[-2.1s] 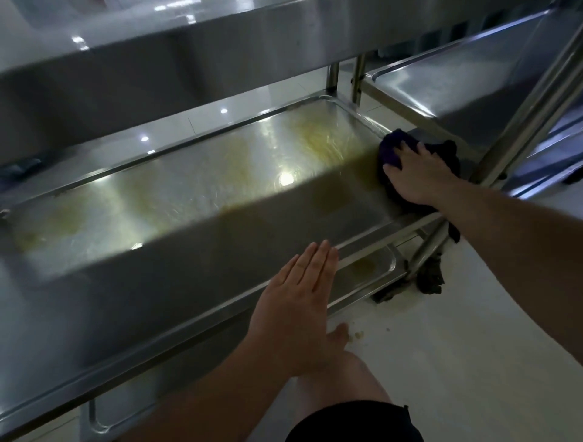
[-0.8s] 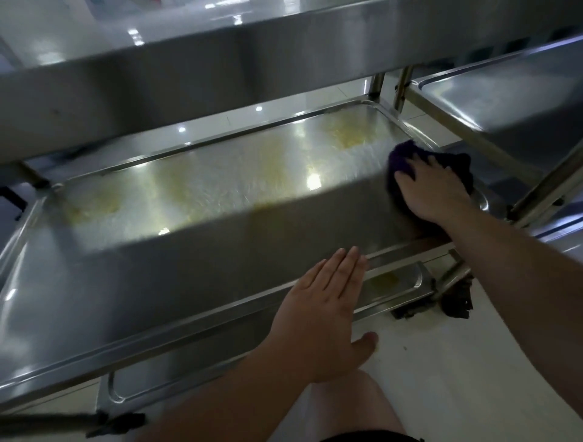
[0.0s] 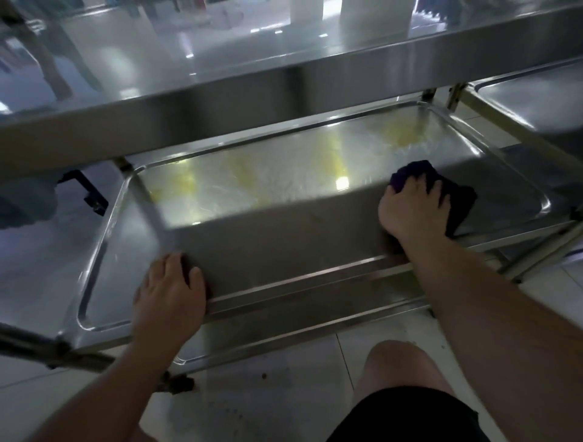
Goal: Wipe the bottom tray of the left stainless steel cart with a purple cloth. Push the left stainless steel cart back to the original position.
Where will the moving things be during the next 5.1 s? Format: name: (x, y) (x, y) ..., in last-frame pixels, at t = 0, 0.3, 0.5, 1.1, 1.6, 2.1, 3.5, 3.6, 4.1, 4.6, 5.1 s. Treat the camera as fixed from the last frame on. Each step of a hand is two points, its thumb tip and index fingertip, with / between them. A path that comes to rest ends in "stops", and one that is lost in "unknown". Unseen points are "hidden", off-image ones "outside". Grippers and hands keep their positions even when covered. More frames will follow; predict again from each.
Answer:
purple cloth: (430, 193) (239, 228) (319, 198) (207, 224) (316, 203) (226, 233) (181, 340) (191, 399) hidden hidden hidden
left hand: (193, 271)/(180, 262) (189, 273)/(180, 258) (190, 273)/(180, 258) (185, 268)/(159, 246) (157, 269)/(145, 250) (116, 277)/(103, 261) (122, 338)/(124, 306) (99, 394)/(113, 346) unknown
right hand: (393, 188)/(414, 177) (209, 242)/(216, 217) (295, 208)/(298, 188) (177, 240)/(181, 216) (278, 204)/(303, 190) (200, 256)/(207, 226) (198, 354)/(191, 351) (203, 413)/(190, 400) unknown

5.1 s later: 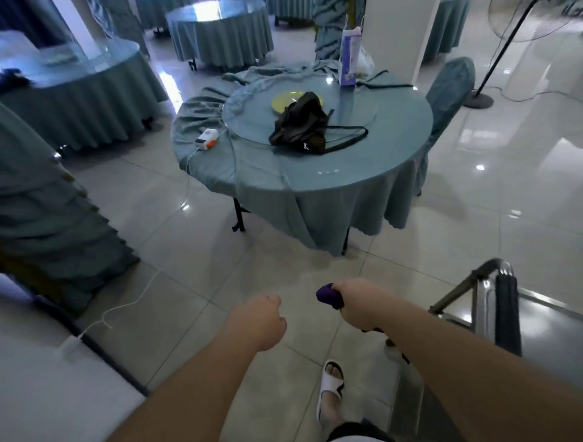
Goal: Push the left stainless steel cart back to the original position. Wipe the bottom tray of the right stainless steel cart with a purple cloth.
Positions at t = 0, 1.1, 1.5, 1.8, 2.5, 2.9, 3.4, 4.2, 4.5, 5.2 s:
purple cloth: (331, 296) (450, 150) (520, 167) outside outside outside outside outside outside outside
left hand: (281, 314)/(276, 301) (411, 138)/(410, 139) (484, 143)/(486, 145) (558, 141)/(562, 143) outside outside outside outside outside outside
right hand: (343, 305)/(332, 301) (454, 157)/(448, 155) (523, 174)/(515, 171) outside outside outside outside outside outside outside

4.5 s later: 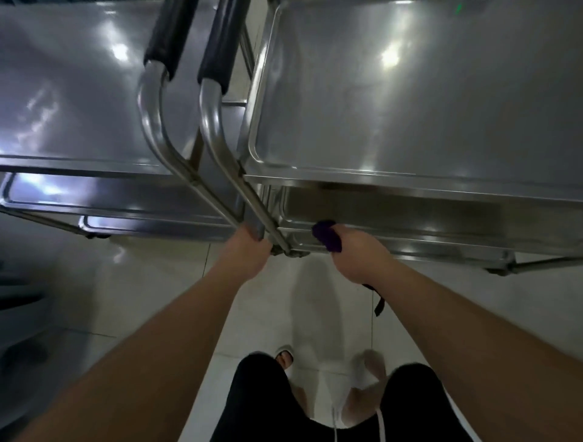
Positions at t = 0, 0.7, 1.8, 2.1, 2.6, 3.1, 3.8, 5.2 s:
purple cloth: (328, 236) (291, 202) (345, 163) (301, 166) (315, 158) (298, 191) (338, 221) (570, 244)
left hand: (274, 237)/(262, 232) (268, 201)/(269, 205) (270, 204)/(270, 217) (272, 204)/(272, 217) (272, 204)/(271, 218) (274, 203)/(274, 216) (270, 206)/(273, 207) (488, 261)/(493, 225)
right hand: (334, 249)/(329, 237) (272, 208)/(272, 190) (326, 161)/(335, 146) (281, 171)/(285, 154) (295, 160)/(301, 145) (277, 198)/(285, 175) (322, 235)/(320, 214) (552, 245)/(558, 227)

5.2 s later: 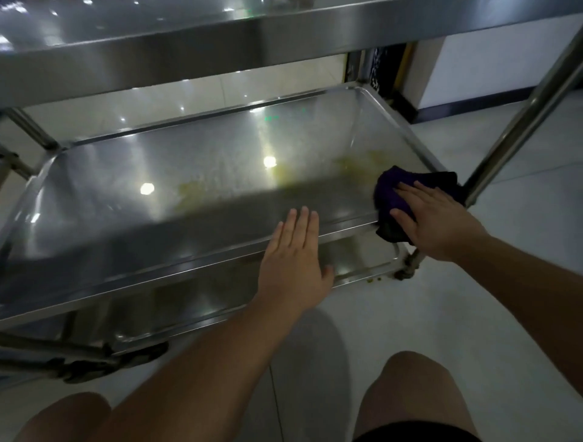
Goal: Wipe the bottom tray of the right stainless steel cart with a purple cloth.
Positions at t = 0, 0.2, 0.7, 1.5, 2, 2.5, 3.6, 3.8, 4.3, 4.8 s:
purple cloth: (415, 200) (424, 194) (390, 146) (328, 181) (383, 172) (320, 167) (292, 182) (307, 154) (141, 229) (150, 268)
left hand: (332, 259)/(311, 206) (328, 264)/(312, 209) (327, 279)/(312, 221) (324, 281)/(306, 223) (328, 272)/(310, 214) (311, 267)/(307, 220) (99, 250)/(74, 244) (97, 250)/(72, 243) (80, 247)/(75, 246) (87, 251)/(71, 243)
right hand: (394, 207)/(396, 187) (398, 195)/(408, 178) (362, 146)/(368, 130) (301, 185)/(301, 164) (355, 171)/(366, 153) (293, 168)/(303, 150) (270, 187)/(278, 168) (277, 152)/(298, 144) (103, 257)/(117, 222) (142, 301)/(129, 276)

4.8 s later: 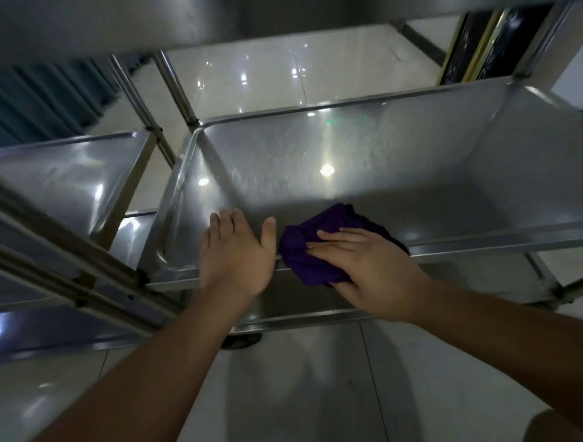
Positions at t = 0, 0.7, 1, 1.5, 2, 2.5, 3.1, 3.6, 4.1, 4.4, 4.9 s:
purple cloth: (333, 244) (316, 343) (290, 307) (224, 274) (309, 292) (237, 298) (294, 254) (292, 247) (240, 294) (240, 247) (236, 250)
left hand: (268, 219)/(233, 211) (279, 328)/(290, 295) (246, 354)/(251, 338) (209, 315)/(195, 310) (205, 307)/(203, 319) (205, 307)/(204, 314) (205, 310)/(200, 318) stops
right hand: (326, 279)/(307, 250) (307, 341)/(307, 346) (278, 302)/(282, 300) (219, 278)/(219, 268) (299, 309)/(298, 282) (220, 315)/(220, 291) (273, 257)/(287, 241) (274, 251)/(280, 234) (238, 314)/(224, 296) (219, 255)/(226, 237) (217, 261)/(223, 242)

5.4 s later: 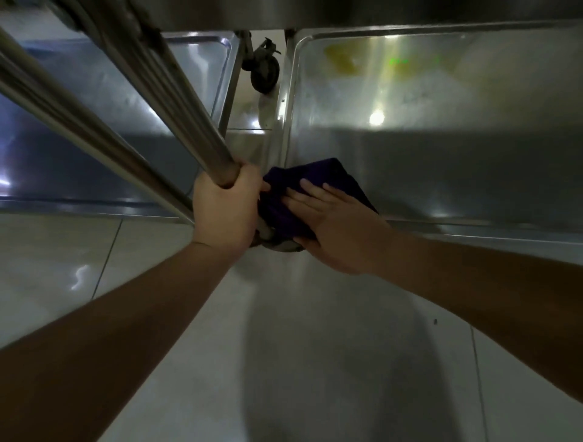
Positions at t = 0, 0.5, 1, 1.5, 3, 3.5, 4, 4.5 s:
purple cloth: (312, 197) (401, 202) (561, 210) outside outside outside outside outside
left hand: (250, 171)/(261, 179) (284, 244)/(261, 239) (441, 275)/(444, 240) (549, 274)/(562, 206) outside outside outside outside
right hand: (296, 235)/(285, 194) (384, 241)/(372, 200) (534, 249)/(527, 203) outside outside outside outside outside

